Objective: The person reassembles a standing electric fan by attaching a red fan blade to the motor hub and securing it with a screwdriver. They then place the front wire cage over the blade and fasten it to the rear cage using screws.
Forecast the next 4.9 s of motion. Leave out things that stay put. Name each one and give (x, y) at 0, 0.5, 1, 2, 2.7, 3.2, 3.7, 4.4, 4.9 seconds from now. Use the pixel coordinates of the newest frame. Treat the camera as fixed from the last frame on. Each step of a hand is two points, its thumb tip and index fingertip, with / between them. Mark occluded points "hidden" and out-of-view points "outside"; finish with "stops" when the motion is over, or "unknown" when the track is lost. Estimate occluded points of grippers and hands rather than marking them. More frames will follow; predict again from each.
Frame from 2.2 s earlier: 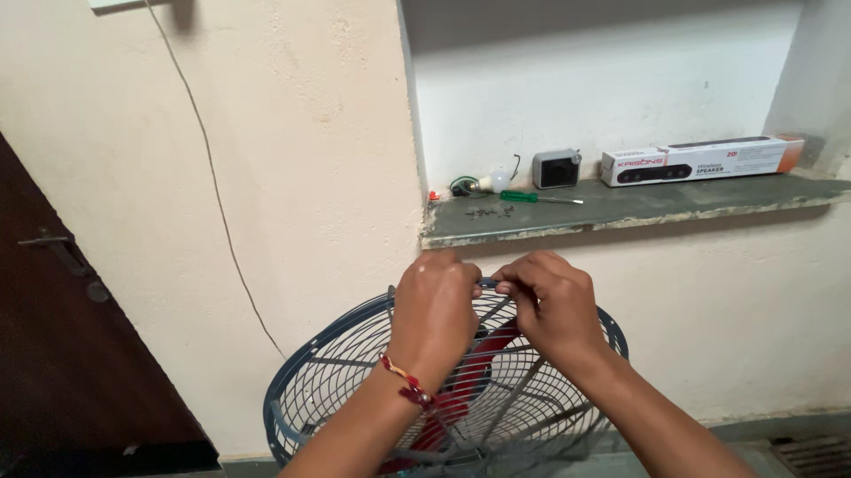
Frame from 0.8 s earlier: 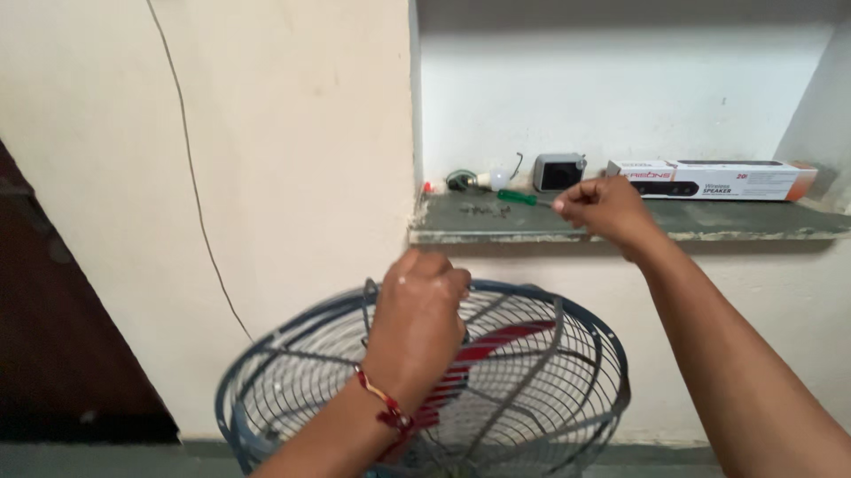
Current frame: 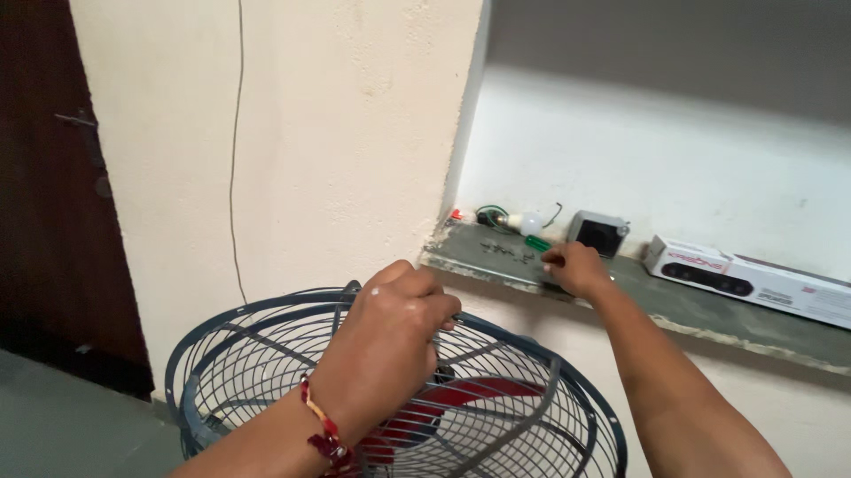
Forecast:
front wire fan cage: (396, 412) (434, 405) (442, 391) (439, 387) (438, 398) (428, 393) stops
left hand: (419, 324)/(451, 317) (437, 333)/(468, 325) (442, 343)/(476, 331) (445, 339)/(465, 335) (444, 320)/(469, 315) (438, 330)/(467, 324) (438, 340)/(472, 328) stops
right hand: (545, 265)/(543, 255) (531, 264)/(522, 252) (527, 261)/(520, 252) (531, 266)/(525, 263) (545, 232)/(544, 243) (530, 258)/(536, 261) (537, 276)/(537, 271) (534, 279)/(538, 275) (539, 272)/(548, 283)

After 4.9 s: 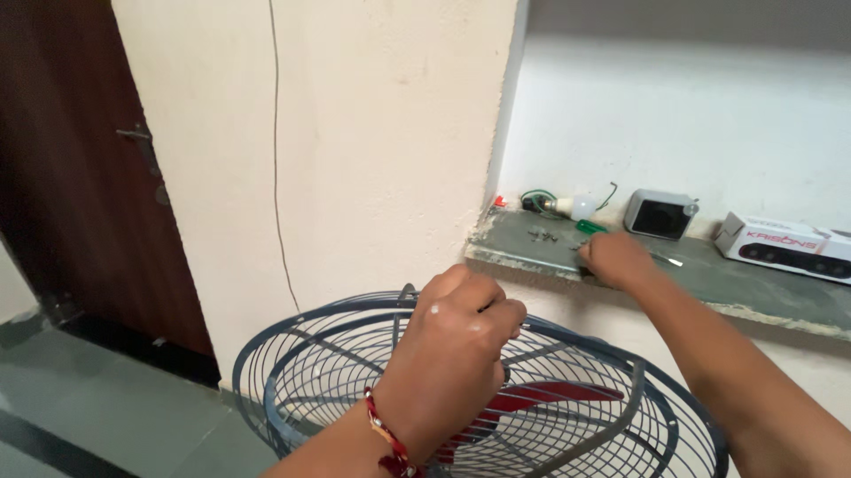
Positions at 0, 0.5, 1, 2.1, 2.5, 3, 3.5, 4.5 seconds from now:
front wire fan cage: (476, 402) (462, 394) (461, 397) (451, 415) (436, 426) (418, 434) (412, 438) (418, 442)
small metal screw: hidden hidden (578, 257) (557, 270) (520, 329) (503, 349) stops
left hand: (482, 341)/(513, 331) (473, 342)/(506, 329) (478, 348)/(510, 331) (478, 351)/(510, 327) (473, 348)/(499, 336) stops
right hand: (585, 250)/(596, 261) (571, 254)/(582, 256) (579, 260)/(580, 254) (564, 263)/(560, 256) (533, 336)/(529, 313) (507, 359)/(548, 324) (511, 359)/(548, 319) (510, 351)/(523, 344)

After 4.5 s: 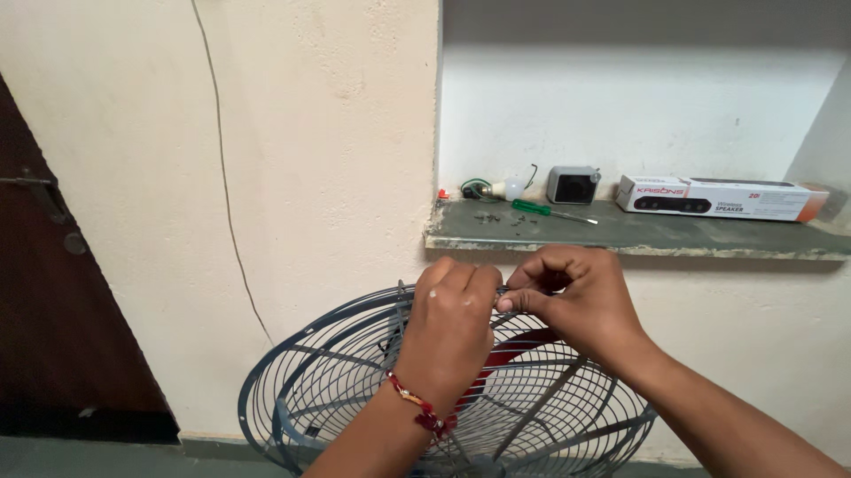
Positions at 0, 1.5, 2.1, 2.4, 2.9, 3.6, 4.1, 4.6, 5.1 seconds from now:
front wire fan cage: (447, 392) (455, 360) (461, 361) (463, 357) (472, 371) (469, 380) stops
small metal nut: hidden hidden hidden (523, 239) (511, 215) (512, 259) (514, 274) (514, 276) (543, 225)
left hand: (480, 304)/(493, 290) (477, 317)/(502, 289) (481, 314)/(504, 288) (483, 308)/(505, 284) (496, 287)/(505, 278) stops
right hand: (504, 299)/(513, 291) (534, 240)/(520, 234) (535, 240)/(522, 237) (535, 243)/(526, 239) (524, 221)/(515, 215) (523, 262)/(514, 250) (520, 272)/(509, 250) (523, 272)/(509, 250) (560, 219)/(553, 219)

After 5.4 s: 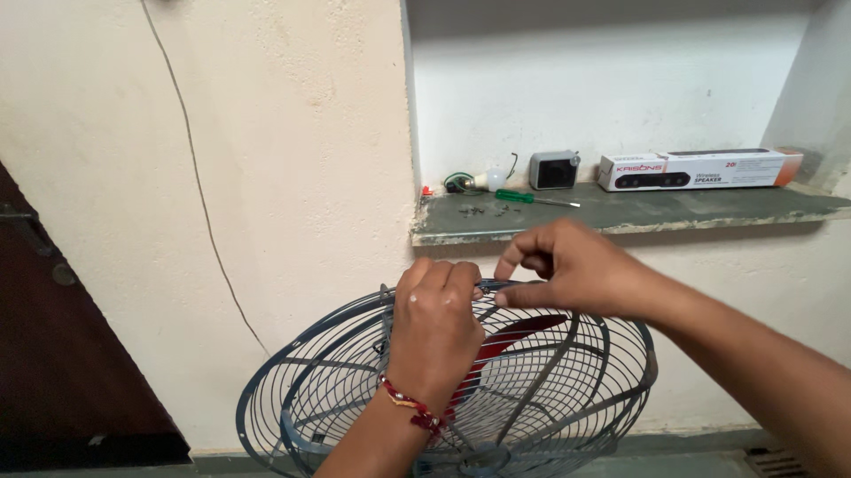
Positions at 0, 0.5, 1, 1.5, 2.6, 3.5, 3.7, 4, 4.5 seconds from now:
front wire fan cage: (445, 388) (444, 387) (450, 387) (448, 382) (570, 316) (594, 329) (593, 326) (599, 327) (607, 329)
small metal nut: (497, 287) (487, 291) (489, 291) (481, 295) hidden hidden hidden hidden hidden
left hand: (462, 296)/(472, 288) (462, 300)/(471, 288) (466, 296)/(472, 287) (455, 300)/(463, 289) (521, 292)/(534, 265) (535, 298)/(544, 270) (533, 301)/(542, 272) (529, 298)/(537, 273) (534, 307)/(541, 281)
right hand: (498, 297)/(507, 281) (496, 299)/(505, 282) (495, 299)/(505, 284) (493, 300)/(503, 295) (529, 270)/(521, 276) (538, 281)/(520, 280) (540, 283)/(525, 285) (547, 286)/(528, 290) (539, 284)/(519, 284)

